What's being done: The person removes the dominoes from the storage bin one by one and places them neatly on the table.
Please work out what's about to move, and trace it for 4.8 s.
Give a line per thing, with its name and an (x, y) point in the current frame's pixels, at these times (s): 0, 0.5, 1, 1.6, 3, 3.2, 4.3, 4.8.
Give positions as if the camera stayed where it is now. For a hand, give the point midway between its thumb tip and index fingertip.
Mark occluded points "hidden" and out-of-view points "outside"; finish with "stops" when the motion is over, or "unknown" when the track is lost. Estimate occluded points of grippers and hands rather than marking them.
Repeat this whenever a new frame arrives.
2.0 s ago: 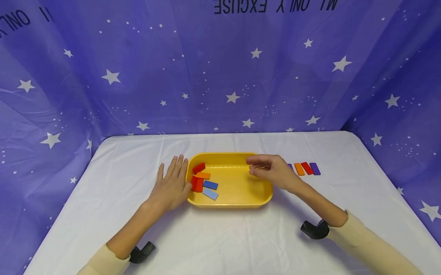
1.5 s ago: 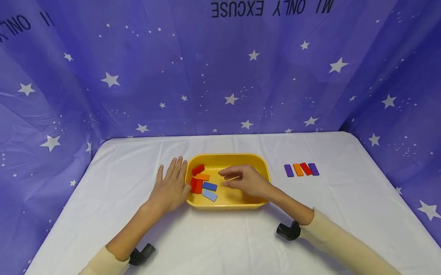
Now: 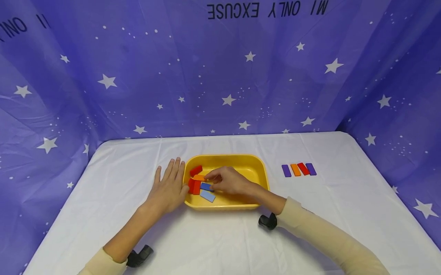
dark blue domino: (207, 187) (207, 186) (207, 186) (212, 179) (299, 159) (313, 159) (319, 167) (319, 167)
right hand: (206, 185) (205, 188) (206, 188) (208, 181) (299, 160) (312, 159) (320, 167) (320, 167)

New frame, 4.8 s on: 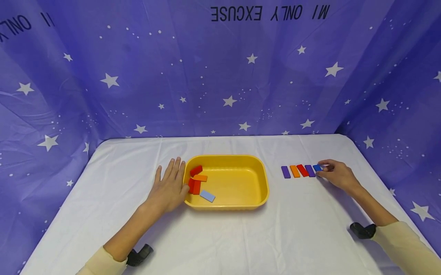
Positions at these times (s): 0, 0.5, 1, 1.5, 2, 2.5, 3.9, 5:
right hand: (319, 169) (312, 164) (283, 165) (257, 170) (234, 176) (217, 186) (203, 197) (205, 198)

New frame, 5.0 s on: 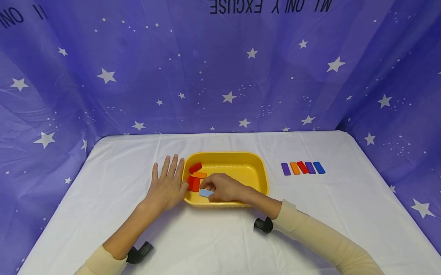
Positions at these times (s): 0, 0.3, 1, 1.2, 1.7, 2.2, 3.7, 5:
light blue domino: (206, 193) (207, 191) (249, 165) (274, 162) (291, 177) (292, 182) stops
right hand: (204, 196) (205, 195) (247, 167) (272, 164) (290, 178) (292, 184) (292, 184) (229, 169)

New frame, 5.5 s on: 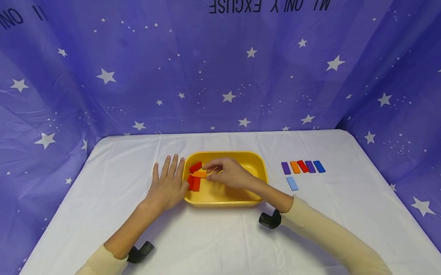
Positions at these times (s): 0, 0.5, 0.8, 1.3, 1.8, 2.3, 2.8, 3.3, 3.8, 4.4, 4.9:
orange domino: (200, 174) (200, 174) (200, 174) (200, 174) (200, 174) (200, 174) (200, 174) (202, 175) (207, 171) (238, 158) (281, 161)
right hand: (204, 175) (200, 176) (200, 178) (200, 181) (202, 178) (202, 177) (200, 176) (202, 177) (204, 173) (235, 161) (280, 161)

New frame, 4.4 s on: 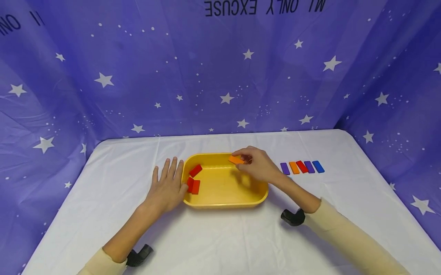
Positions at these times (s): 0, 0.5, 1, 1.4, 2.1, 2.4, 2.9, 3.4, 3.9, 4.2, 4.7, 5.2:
orange domino: (236, 160) (280, 162) (304, 174) (307, 181) (301, 181) stops
right hand: (233, 162) (279, 162) (304, 175) (307, 182) (302, 182) (301, 181) (296, 165) (254, 160) (221, 170) (208, 177) (197, 184) (196, 187)

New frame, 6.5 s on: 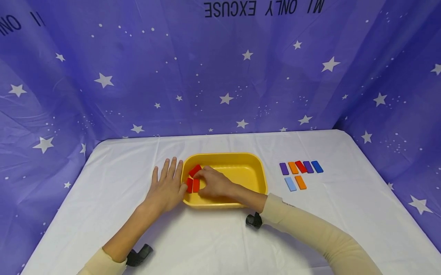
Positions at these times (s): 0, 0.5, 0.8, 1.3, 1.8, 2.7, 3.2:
red domino: (196, 186) (204, 176) (212, 168) (226, 159) (246, 155) (297, 172) (308, 181)
right hand: (196, 187) (201, 177) (210, 169) (225, 161) (246, 156) (298, 172) (309, 180)

